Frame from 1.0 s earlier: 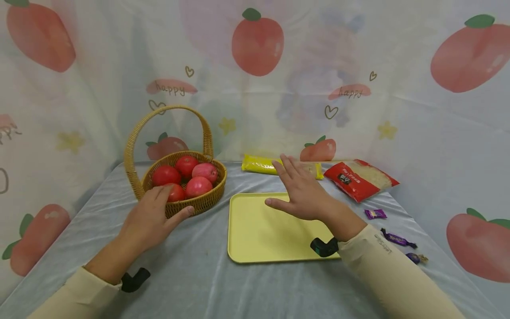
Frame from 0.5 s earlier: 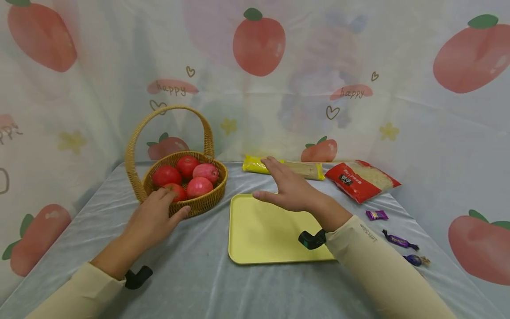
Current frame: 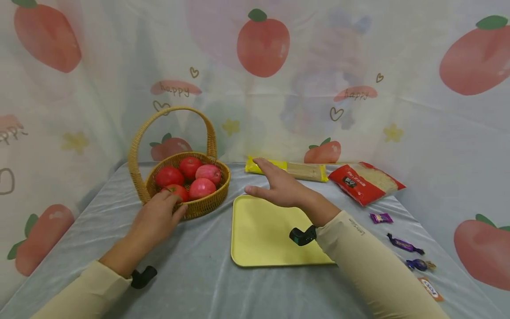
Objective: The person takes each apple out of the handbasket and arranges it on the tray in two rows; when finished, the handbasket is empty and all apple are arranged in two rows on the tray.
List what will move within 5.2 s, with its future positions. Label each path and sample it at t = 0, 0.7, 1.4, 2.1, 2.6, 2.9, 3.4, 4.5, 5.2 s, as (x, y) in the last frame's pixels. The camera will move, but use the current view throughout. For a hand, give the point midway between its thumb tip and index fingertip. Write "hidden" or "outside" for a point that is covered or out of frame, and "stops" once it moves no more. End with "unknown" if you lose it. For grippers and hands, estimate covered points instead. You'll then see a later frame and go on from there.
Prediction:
pink-red apple: (202, 189) (202, 189) (202, 189) (202, 189) (202, 189) (199, 189) (199, 190) (199, 184) (202, 176)
right hand: (251, 173) (241, 169) (222, 176) (202, 178) (199, 183) (198, 187) (200, 192) (197, 183) (200, 171)

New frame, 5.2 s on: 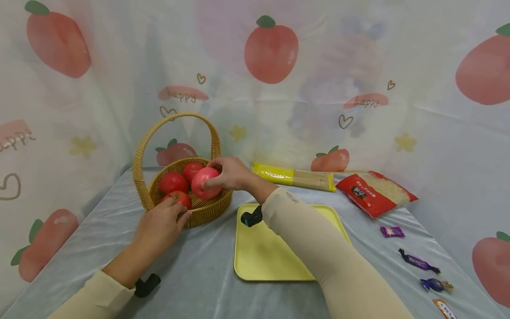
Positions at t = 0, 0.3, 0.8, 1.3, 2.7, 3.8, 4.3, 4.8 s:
pink-red apple: (206, 183) (208, 182) (223, 188) (239, 200) (252, 211) (250, 217) stops
right hand: (204, 178) (207, 178) (223, 185) (239, 195) (251, 204) (247, 190) (229, 182) (216, 174)

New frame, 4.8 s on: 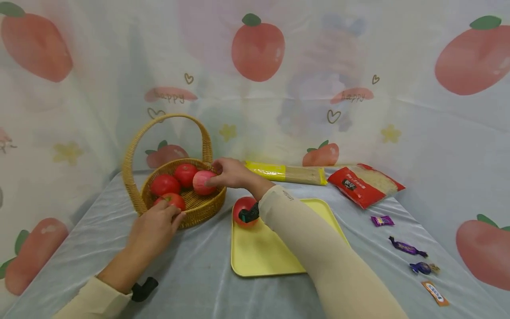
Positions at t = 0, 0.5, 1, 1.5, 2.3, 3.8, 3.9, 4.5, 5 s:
pale pink apple: (205, 183) (204, 182) (204, 183) (200, 185) (201, 185) (208, 178) (211, 179) (245, 182) (263, 187)
right hand: (209, 174) (201, 172) (200, 178) (197, 185) (198, 183) (207, 174) (211, 174) (246, 177) (263, 182)

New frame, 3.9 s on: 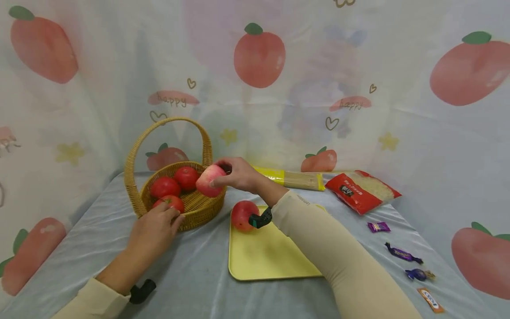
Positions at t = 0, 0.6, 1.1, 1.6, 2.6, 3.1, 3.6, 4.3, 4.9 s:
pale pink apple: (211, 181) (244, 185) (261, 190) (268, 196) (270, 210) (269, 210) (269, 210) (269, 210) hidden
right hand: (211, 176) (245, 180) (262, 186) (270, 193) (272, 202) (268, 192) (254, 183) (223, 180) (191, 184)

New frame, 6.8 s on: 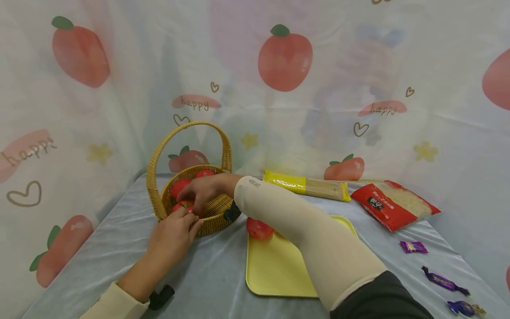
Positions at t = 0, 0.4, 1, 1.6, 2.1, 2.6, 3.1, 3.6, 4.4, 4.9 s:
red apple with stem: (186, 208) (186, 209) (192, 207) (188, 209) (189, 209) (191, 205) (200, 198) (207, 195) (235, 203) (249, 221)
right hand: (185, 209) (185, 211) (188, 203) (181, 210) (182, 211) (188, 204) (198, 194) (205, 191) (235, 200) (249, 217)

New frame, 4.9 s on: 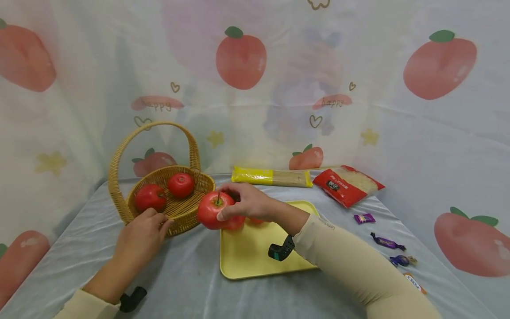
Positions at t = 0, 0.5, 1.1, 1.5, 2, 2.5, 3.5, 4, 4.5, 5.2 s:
red apple with stem: (216, 210) (231, 231) (235, 244) stops
right hand: (216, 207) (231, 228) (234, 243) (234, 244) (241, 235) (238, 217) (208, 193) (193, 182) (182, 173) (176, 174)

